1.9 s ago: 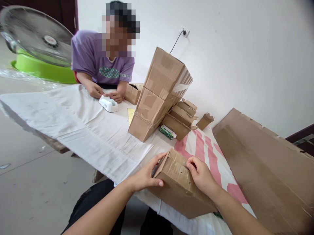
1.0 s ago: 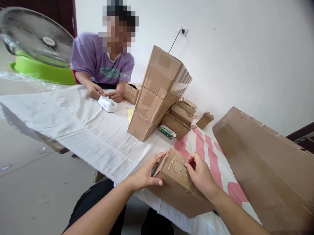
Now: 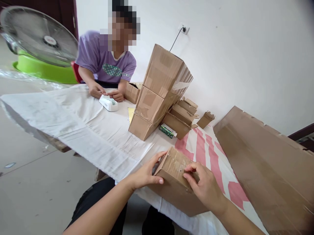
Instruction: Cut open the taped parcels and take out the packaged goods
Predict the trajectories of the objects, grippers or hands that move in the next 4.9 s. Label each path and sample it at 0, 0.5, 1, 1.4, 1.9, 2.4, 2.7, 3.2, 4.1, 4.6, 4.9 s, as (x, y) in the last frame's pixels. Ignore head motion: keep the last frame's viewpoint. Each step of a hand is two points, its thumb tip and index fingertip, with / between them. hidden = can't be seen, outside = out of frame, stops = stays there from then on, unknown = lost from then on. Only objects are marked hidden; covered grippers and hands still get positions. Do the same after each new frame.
left hand: (163, 183)/(168, 153) (163, 184)/(168, 152) (163, 183)/(168, 152) (162, 184)/(168, 152) (162, 184)/(168, 153) (162, 180)/(167, 153) (162, 177)/(168, 154) stops
right hand: (188, 172)/(188, 172) (186, 169)/(186, 172) (188, 166)/(187, 168) (196, 170)/(191, 167) (196, 181)/(192, 175) (188, 191)/(184, 185) (188, 178)/(183, 173) (185, 178)/(183, 163) (184, 177)/(183, 164) (184, 169)/(184, 167) (184, 163)/(186, 167)

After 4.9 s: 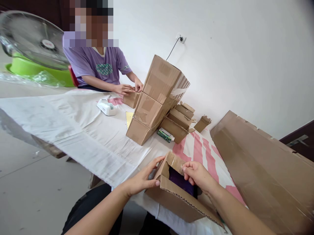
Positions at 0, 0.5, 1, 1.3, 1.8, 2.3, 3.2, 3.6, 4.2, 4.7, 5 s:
left hand: (160, 182)/(165, 157) (160, 184)/(165, 157) (160, 184)/(165, 158) (160, 182)/(164, 157) (160, 184)/(164, 157) (160, 187)/(165, 158) (161, 188)/(166, 159) (160, 188)/(166, 159) (160, 187)/(165, 160) (159, 199)/(166, 158) (170, 195)/(167, 156)
right hand: (181, 167)/(184, 171) (182, 165)/(183, 170) (181, 167)/(181, 169) (184, 163)/(182, 165) (182, 164)/(182, 165) (178, 161)/(179, 164) (180, 166)/(181, 167) (183, 165)/(183, 161) (190, 188)/(187, 183) (186, 203)/(183, 190) (184, 205)/(182, 189)

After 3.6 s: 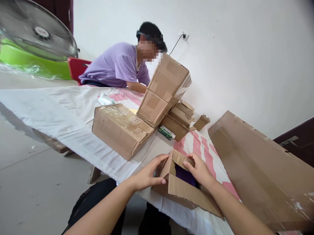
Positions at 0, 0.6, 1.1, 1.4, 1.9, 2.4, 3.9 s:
brown cardboard box with torn flaps: (184, 181) (182, 181) (187, 181) (188, 181) (188, 180) (186, 183) (191, 187)
left hand: (166, 183)/(170, 156) (165, 182)/(168, 157) (165, 193)/(169, 155) (175, 190)/(170, 153) (176, 197)/(172, 155) (174, 198)/(172, 155) (174, 204)/(170, 158)
right hand: (185, 162)/(186, 159) (194, 183)/(190, 179) (189, 197)/(187, 185) (187, 199)/(186, 185) (198, 189)/(194, 170) (196, 189)/(189, 177) unknown

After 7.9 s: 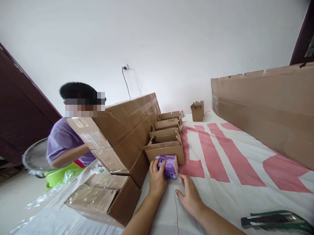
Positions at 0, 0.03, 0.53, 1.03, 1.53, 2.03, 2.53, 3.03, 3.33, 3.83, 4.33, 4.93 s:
brown cardboard box with torn flaps: (164, 148) (164, 148) (164, 148) (169, 146) (171, 146) (163, 140) stops
purple tissue pack: (167, 166) (167, 166) (166, 167) (165, 166) (162, 164) (157, 160) (164, 152) stops
cardboard parcel with shiny tape: (104, 199) (104, 199) (104, 199) (104, 199) (104, 199) (104, 199) (104, 199) (104, 199) (104, 199) (104, 199) (126, 208) (196, 228)
left hand: (159, 175)/(166, 160) (159, 175)/(166, 161) (161, 177)/(165, 162) (162, 177)/(166, 162) (155, 172)/(160, 160) (157, 170)/(157, 161) (167, 178)/(166, 166) (166, 177)/(167, 169) (170, 198)/(169, 183) outside/(98, 229) (85, 216)/(94, 211) outside/(149, 223)
right hand: (179, 190)/(178, 177) (179, 190)/(178, 178) (168, 151)/(170, 139) (165, 129)/(168, 127) (168, 132)/(170, 129) (159, 170)/(149, 166) (167, 161)/(160, 154) (171, 176)/(170, 168) (173, 205)/(173, 188) outside/(175, 221) outside/(179, 213) outside/(242, 217)

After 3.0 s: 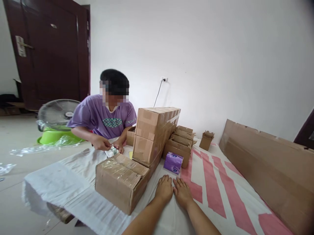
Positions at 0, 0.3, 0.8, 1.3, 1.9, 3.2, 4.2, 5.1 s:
cardboard parcel with shiny tape: (122, 182) (122, 182) (122, 182) (136, 196) outside outside outside outside
green utility knife: outside outside outside outside outside (221, 208) outside hidden
left hand: (170, 186)/(172, 180) (172, 207)/(172, 194) (119, 211)/(118, 201) (118, 184)/(117, 185) outside/(161, 217) outside/(173, 220) outside/(169, 207) outside/(176, 216)
right hand: (174, 188)/(173, 180) (173, 215)/(174, 200) outside/(169, 232) outside/(179, 224) outside (196, 212)/(187, 210) (242, 229)/(233, 219) (192, 207)/(191, 216)

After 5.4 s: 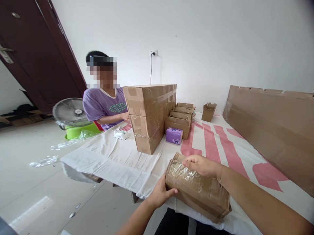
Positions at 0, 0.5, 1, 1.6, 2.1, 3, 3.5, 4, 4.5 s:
green utility knife: hidden hidden hidden (253, 200) (253, 200) (253, 200) (237, 192) (204, 184) (198, 178)
left hand: (177, 191)/(175, 172) (174, 186)/(173, 166) (182, 165)/(185, 167) (180, 164)/(181, 168) (176, 188)/(182, 189) (181, 175)/(187, 158) (184, 169)/(188, 157) stops
right hand: (180, 164)/(184, 171) (189, 162)/(187, 166) (190, 164)/(187, 168) (227, 176)/(228, 180) outside (249, 208)/(246, 201) (242, 190)/(235, 182) (223, 171)/(213, 167) (212, 171)/(200, 169)

